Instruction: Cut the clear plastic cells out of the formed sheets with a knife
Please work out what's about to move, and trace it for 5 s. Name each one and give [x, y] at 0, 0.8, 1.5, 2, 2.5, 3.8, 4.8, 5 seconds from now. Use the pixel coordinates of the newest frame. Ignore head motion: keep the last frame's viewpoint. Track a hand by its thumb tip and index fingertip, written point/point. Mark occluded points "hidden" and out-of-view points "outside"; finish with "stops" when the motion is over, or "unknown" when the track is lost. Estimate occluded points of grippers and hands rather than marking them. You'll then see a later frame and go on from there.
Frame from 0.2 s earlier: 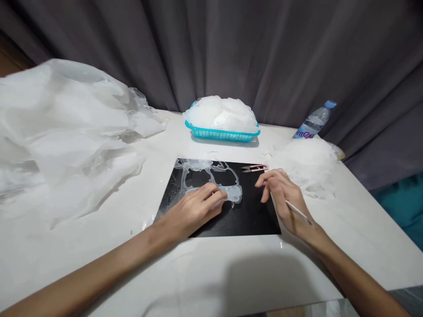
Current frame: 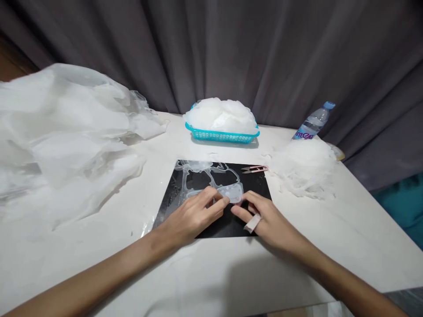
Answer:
white craft knife: [252, 223] [258, 193] [242, 199] [242, 218] [252, 192] [240, 206] [271, 177] [250, 199]
cut clear plastic cells: [231, 193] [215, 209] [222, 195] [223, 203] [215, 201] [204, 205] [221, 197] [240, 195]
left hand: [220, 207]/[228, 203] [213, 193]/[207, 203] [222, 201]/[222, 190] [225, 195]/[221, 202] [207, 201]/[198, 202] [210, 188]/[204, 195] [225, 214]/[232, 178] [229, 218]/[246, 195]
right hand: [237, 203]/[237, 208] [254, 193]/[257, 197] [228, 186]/[228, 179] [235, 192]/[232, 198] [252, 185]/[247, 178] [230, 193]/[229, 195] [250, 169]/[239, 167] [240, 190]/[237, 178]

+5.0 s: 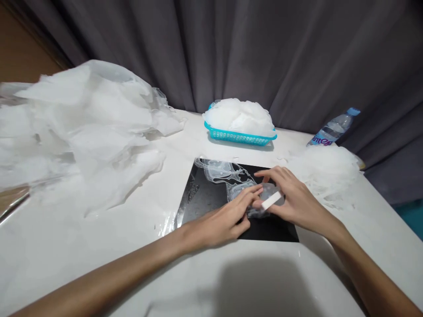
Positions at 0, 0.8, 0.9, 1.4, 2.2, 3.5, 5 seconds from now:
white craft knife: [272, 200] [263, 208] [260, 206] [258, 212] [262, 217] [305, 166] [264, 220]
cut-up clear plastic sheet remnant: [228, 180] [225, 180] [223, 181] [220, 183] [220, 184] [232, 181] [221, 183]
cut clear plastic cells: [266, 195] [246, 187] [246, 187] [246, 187] [246, 187] [246, 187] [220, 203]
left hand: [249, 218]/[267, 196] [214, 210]/[228, 206] [210, 213]/[226, 213] [206, 223]/[227, 216] [211, 227]/[228, 217] [213, 205]/[208, 221] [228, 198]/[229, 191]
right hand: [262, 190]/[258, 178] [234, 208]/[235, 206] [232, 210]/[232, 209] [232, 214]/[231, 215] [237, 215]/[232, 217] [277, 158]/[273, 160] [235, 205]/[234, 209]

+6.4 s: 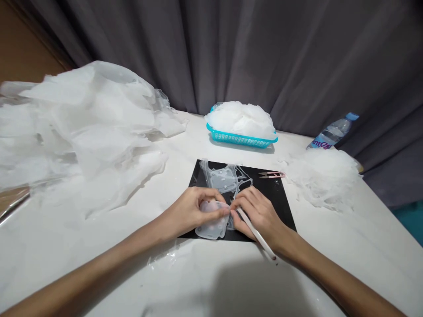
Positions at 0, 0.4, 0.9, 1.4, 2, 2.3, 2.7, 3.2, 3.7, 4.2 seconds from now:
white craft knife: [255, 232] [269, 229] [270, 229] [280, 249] [250, 218] [358, 182] [369, 158] [381, 155] outside [360, 154]
cut-up clear plastic sheet remnant: [227, 185] [226, 193] [226, 188] [226, 188] [227, 196] [280, 158] [326, 163] [329, 165] hidden hidden
cut clear plastic cells: [212, 220] [198, 190] [221, 214] [228, 212] [226, 198] [287, 155] [339, 162] [341, 161] [379, 176] [338, 151]
left hand: [233, 212]/[225, 213] [207, 170]/[199, 176] [228, 203]/[224, 202] [230, 209]/[229, 209] [221, 199]/[217, 178] [210, 184]/[209, 176] [211, 186]/[210, 179] [212, 186]/[209, 179] [215, 190]/[213, 182] [213, 189]/[211, 182]
right hand: [235, 209]/[232, 212] [248, 204]/[245, 210] [242, 210]/[239, 202] [247, 216]/[240, 210] [231, 203]/[235, 200] [319, 154]/[318, 160] [344, 149]/[352, 159] [354, 141]/[353, 146] [394, 152]/[387, 156] [346, 146]/[345, 152]

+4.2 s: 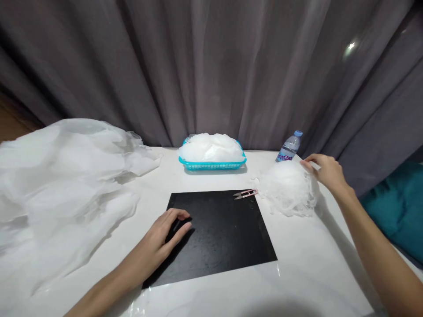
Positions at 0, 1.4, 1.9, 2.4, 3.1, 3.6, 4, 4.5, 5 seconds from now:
white craft knife: [315, 165] [321, 188] hidden hidden [303, 209] [277, 221] [252, 240] [284, 224] [311, 178]
full formed clear plastic sheet: hidden hidden hidden [46, 198] [40, 203] [55, 219] [204, 232] [216, 225] [184, 247]
left hand: [189, 225]/[189, 218] [189, 224]/[187, 220] [150, 193]/[148, 194] [50, 150]/[28, 150] [26, 135]/[28, 143] outside [196, 187]/[193, 192] [203, 214]/[207, 200] [161, 171]/[156, 167]
right hand: [302, 160]/[304, 164] [310, 182]/[309, 188] unknown

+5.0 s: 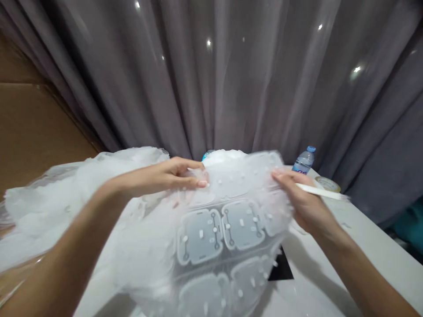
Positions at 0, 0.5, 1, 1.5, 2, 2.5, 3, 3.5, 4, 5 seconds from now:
white craft knife: [319, 191] [267, 223] [260, 241] [261, 239] [263, 244] [263, 237] [265, 242] [275, 239] [277, 238] [271, 233]
full formed clear plastic sheet: [211, 242] [218, 256] [214, 262] [215, 263] [216, 264] [217, 265] [217, 266] [217, 265] [220, 261] [218, 256]
left hand: [194, 181]/[190, 178] [212, 200]/[207, 203] [221, 204]/[220, 210] [223, 206]/[219, 214] [225, 203]/[222, 210] [220, 195]/[217, 201] [208, 191]/[207, 191] [193, 206]/[177, 208] [254, 230]/[258, 220] [255, 215]/[255, 218]
right hand: [270, 171]/[268, 186] [263, 213]/[258, 216] [224, 206]/[217, 192] [226, 206]/[225, 210] [228, 205]/[227, 210] [229, 197]/[229, 193] [260, 235]/[259, 225] [271, 227]/[277, 227] [264, 207]/[264, 208] [262, 208]/[269, 219]

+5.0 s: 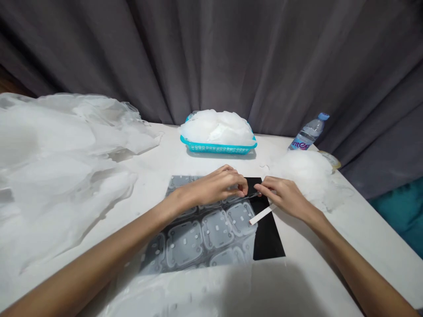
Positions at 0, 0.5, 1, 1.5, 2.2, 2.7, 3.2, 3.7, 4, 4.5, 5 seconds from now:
white craft knife: [262, 214] [259, 216] [260, 215] [259, 216] [256, 217] [258, 216] [255, 220] stops
left hand: [247, 196]/[246, 198] [247, 194]/[246, 198] [247, 190]/[246, 194] [247, 189]/[246, 192] [246, 186]/[244, 181] [243, 185]/[241, 180] [235, 220]/[238, 192] [236, 220]/[235, 189] stops
right hand: [255, 186]/[261, 198] [247, 184]/[252, 196] [250, 182]/[255, 197] [248, 184]/[252, 196] [244, 184]/[247, 199] [241, 185]/[247, 201] [242, 188]/[248, 205] [236, 189]/[243, 201] [235, 188]/[243, 202] [234, 189]/[240, 200] [236, 189]/[244, 203]

